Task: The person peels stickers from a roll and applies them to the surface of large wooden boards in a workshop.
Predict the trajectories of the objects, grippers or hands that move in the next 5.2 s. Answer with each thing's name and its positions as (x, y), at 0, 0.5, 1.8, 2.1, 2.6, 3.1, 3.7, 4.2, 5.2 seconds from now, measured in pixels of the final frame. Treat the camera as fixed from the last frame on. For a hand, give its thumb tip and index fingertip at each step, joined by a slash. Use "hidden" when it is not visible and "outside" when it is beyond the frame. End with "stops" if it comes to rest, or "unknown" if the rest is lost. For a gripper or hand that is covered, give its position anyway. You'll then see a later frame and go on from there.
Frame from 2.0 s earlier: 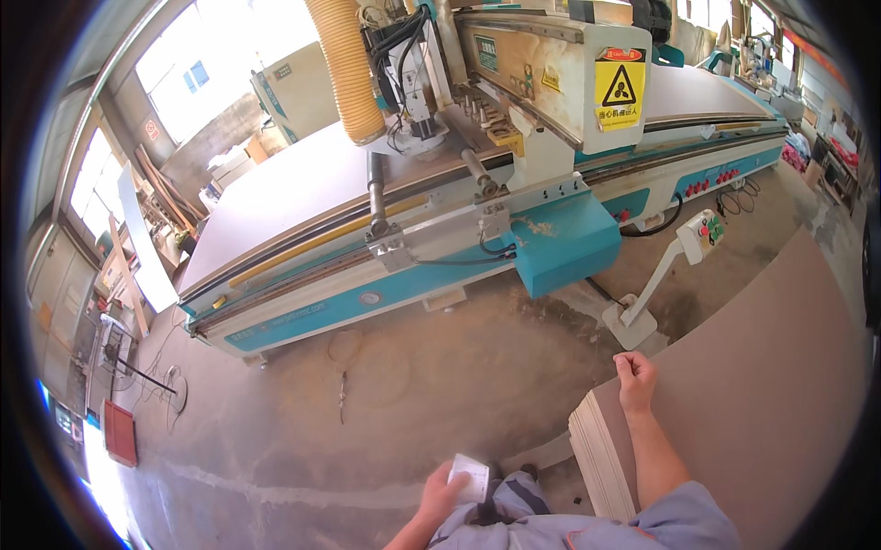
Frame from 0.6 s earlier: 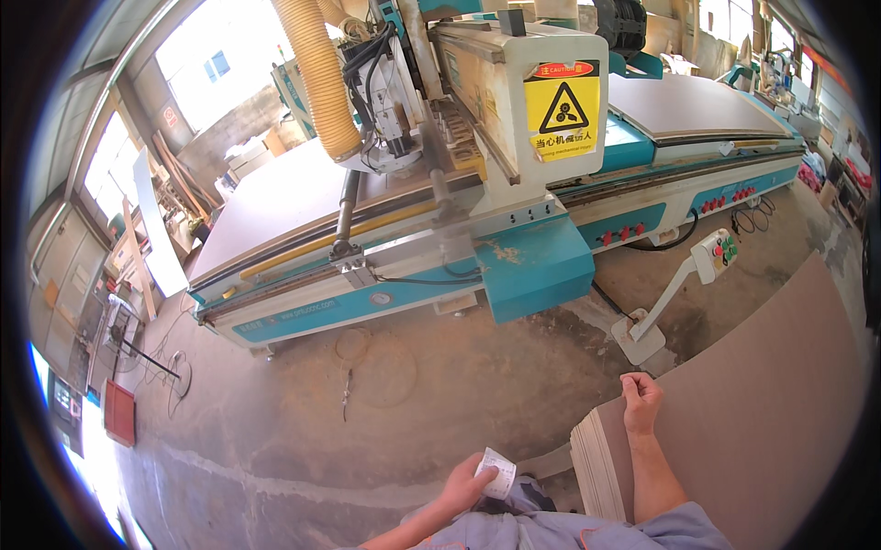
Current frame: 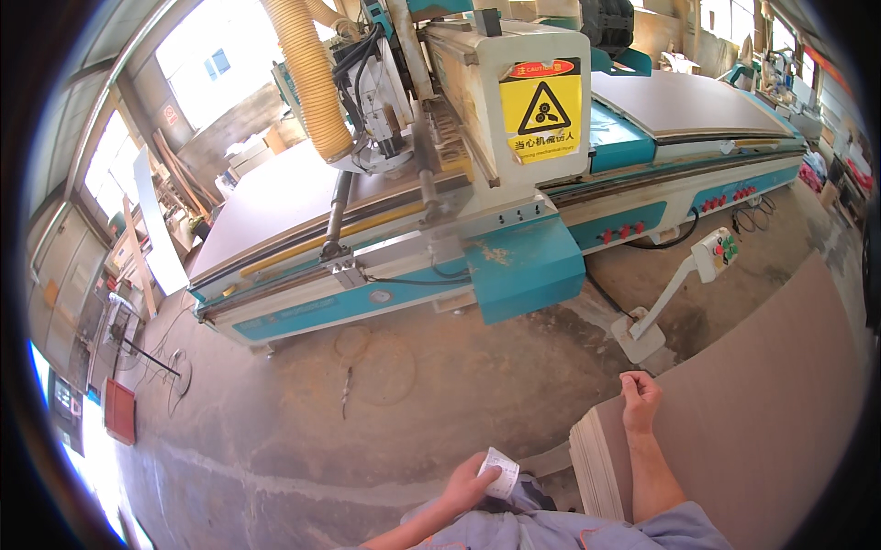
roll of white label stickers: (500, 473) (511, 471) (525, 439) (543, 438) (546, 321) (583, 226) (573, 162) (588, 154) (583, 159)
left hand: (498, 468)/(498, 462) (511, 467)/(510, 459) (525, 434)/(521, 430) (541, 433)/(541, 431) (546, 315)/(542, 316) (583, 221)/(583, 226) (572, 159)/(571, 162) (587, 150)/(585, 156) (580, 156)/(580, 161)
right hand: (627, 377)/(624, 378) (637, 372)/(633, 373) (645, 343)/(641, 345) (659, 357)/(656, 357) (678, 325)/(675, 326) (635, 228)/(634, 228) (605, 150)/(603, 152) (604, 143)/(603, 145) (588, 137)/(587, 139)

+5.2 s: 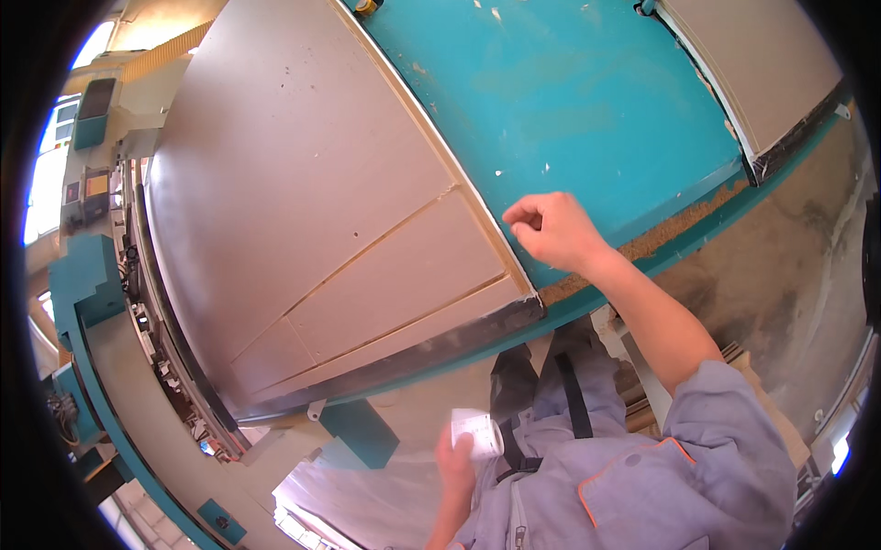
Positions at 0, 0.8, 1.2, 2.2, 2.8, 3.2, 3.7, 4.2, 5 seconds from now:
roll of white label stickers: (476, 433) (492, 440) (490, 450) (464, 515) (484, 543) (462, 547) outside (414, 535) hidden
left hand: (465, 436)/(470, 422) (482, 444)/(484, 428) (481, 456)/(481, 439) (455, 519)/(460, 507) (478, 546)/(478, 536) outside/(455, 542) outside/(434, 547) (410, 536)/(412, 533) (377, 535)/(380, 533)
right hand: (517, 227)/(513, 226) (525, 273)/(528, 272) (481, 216)/(493, 219) (557, 418)/(554, 421) (531, 467)/(537, 465) (517, 478)/(519, 466) (474, 510)/(472, 502) (412, 514)/(415, 510) (339, 518)/(341, 514)

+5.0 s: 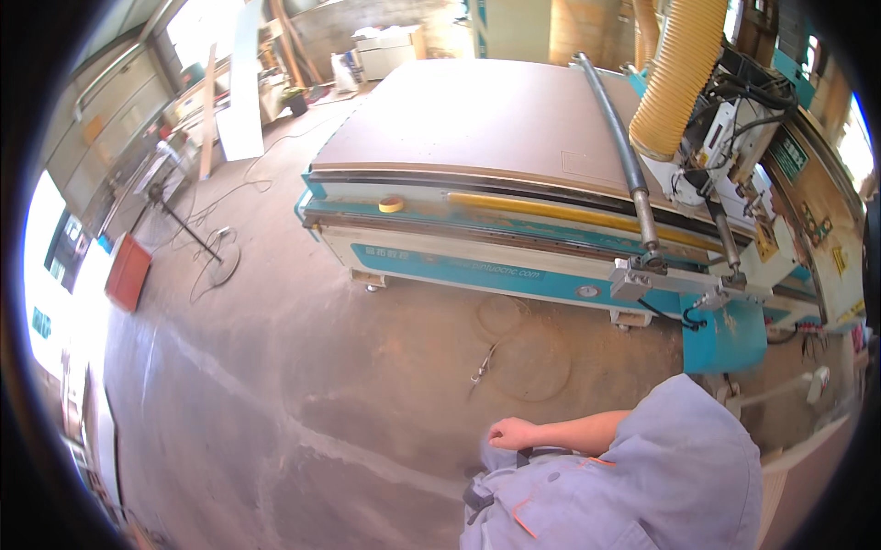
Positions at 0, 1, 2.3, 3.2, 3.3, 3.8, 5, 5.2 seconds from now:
roll of white label stickers: hidden hidden (253, 144) (306, 64) (313, 63) (330, 70) hidden hidden
left hand: (416, 543)/(423, 542) (245, 342)/(249, 352) (250, 144)/(254, 144) (306, 66)/(311, 66) (312, 65)/(317, 65) (329, 69)/(331, 70) (333, 98)/(334, 101) (333, 103)/(334, 106)
right hand: (493, 442)/(493, 438) (292, 287)/(296, 291) (279, 148)/(282, 150) (308, 62)/(309, 62) (313, 61)/(314, 61) (330, 62)/(330, 63) (319, 118)/(319, 121) (295, 141)/(293, 144)

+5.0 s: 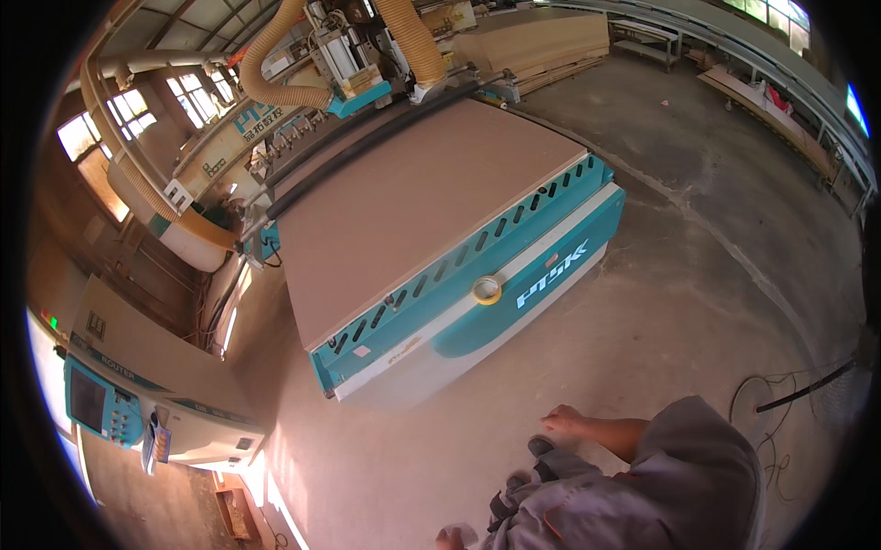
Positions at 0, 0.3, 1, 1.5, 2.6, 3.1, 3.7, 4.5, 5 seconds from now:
roll of white label stickers: hidden hidden (544, 443) (645, 336) (706, 86) (671, 49) (620, 88) (538, 49) (490, 26)
left hand: (458, 526)/(461, 527) (468, 521)/(469, 522) (550, 431)/(538, 435) (653, 321)/(636, 320) (707, 87)/(703, 85) (671, 50)/(668, 49) (620, 84)/(617, 92) (538, 47)/(534, 52) (492, 25)/(488, 27)
right hand: (544, 426)/(545, 427) (617, 420)/(621, 429) (683, 417)/(682, 421) (732, 386)/(730, 391) (759, 167)/(757, 169) (726, 160)/(725, 164) (648, 77)/(648, 78) (581, 71)/(582, 72) (496, 21)/(492, 20)

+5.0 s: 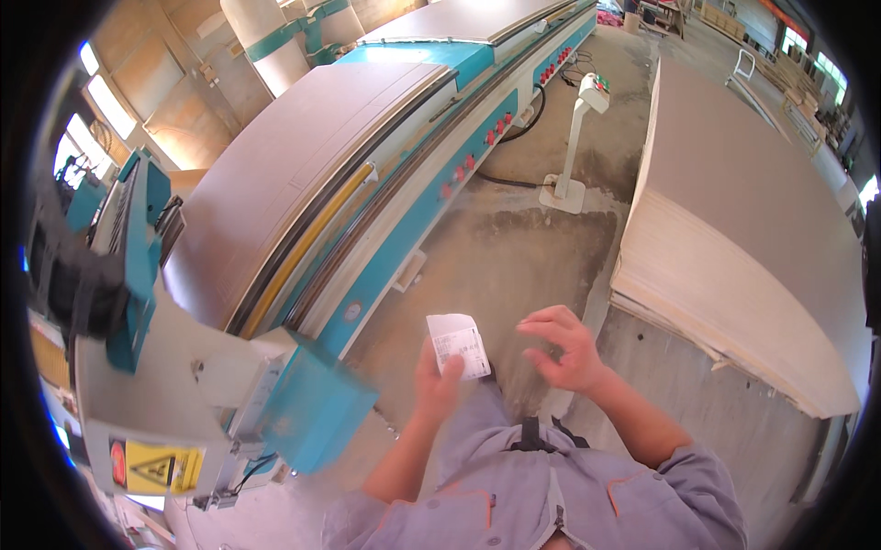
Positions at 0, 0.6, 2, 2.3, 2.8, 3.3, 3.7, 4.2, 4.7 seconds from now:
roll of white label stickers: (458, 345) (482, 150) (454, 124) (454, 115) (453, 119) stops
long narrow board offcut strip: (306, 210) (306, 210) (306, 210) (306, 210) (306, 210) (399, 145) stops
left hand: (459, 355)/(454, 335) (492, 158)/(485, 153) (458, 118)/(451, 130) (460, 109)/(453, 120) (461, 112)/(453, 122) stops
right hand: (533, 352)/(528, 332) (495, 150)/(491, 143) (398, 71)/(397, 71) (405, 79)/(402, 78) (427, 78)/(414, 76) (444, 67)/(440, 64) stops

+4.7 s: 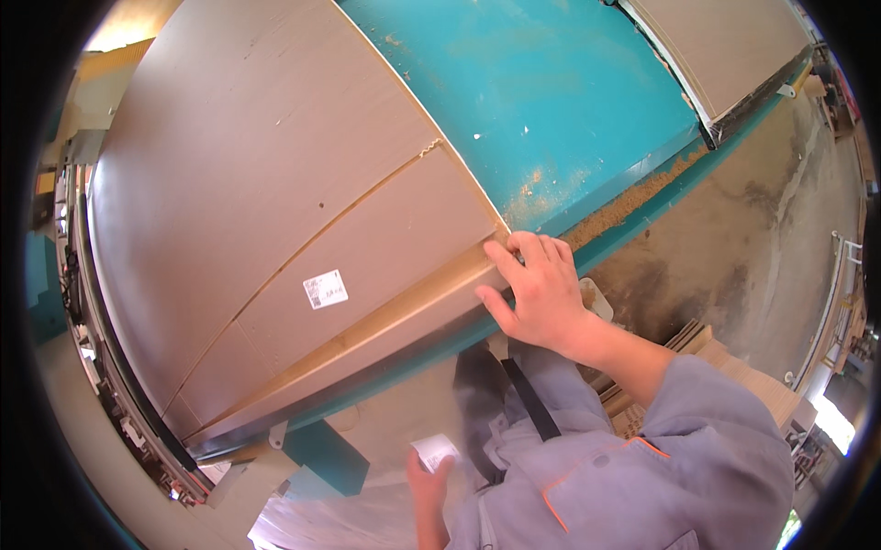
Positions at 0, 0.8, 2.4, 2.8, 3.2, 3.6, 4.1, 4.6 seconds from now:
roll of white label stickers: (435, 451) (452, 445) outside (372, 508) (346, 503) (330, 496) (280, 498) (279, 516)
white printed sticker: hidden hidden hidden (247, 459) (209, 382) (232, 370) stops
long narrow board offcut strip: (322, 377) (333, 372) (260, 387) stops
left hand: (451, 458)/(433, 445) (466, 451)/(449, 440) outside/(380, 543) (381, 519)/(371, 508) (348, 513)/(344, 495) (328, 506)/(328, 486) (277, 505)/(277, 491) (282, 520)/(281, 503)
right hand: (488, 291)/(490, 248) (491, 295)/(492, 257) outside (251, 454)/(251, 452) (209, 372)/(209, 370) (251, 376)/(239, 367) (267, 415)/(245, 401) (279, 515)/(270, 516)

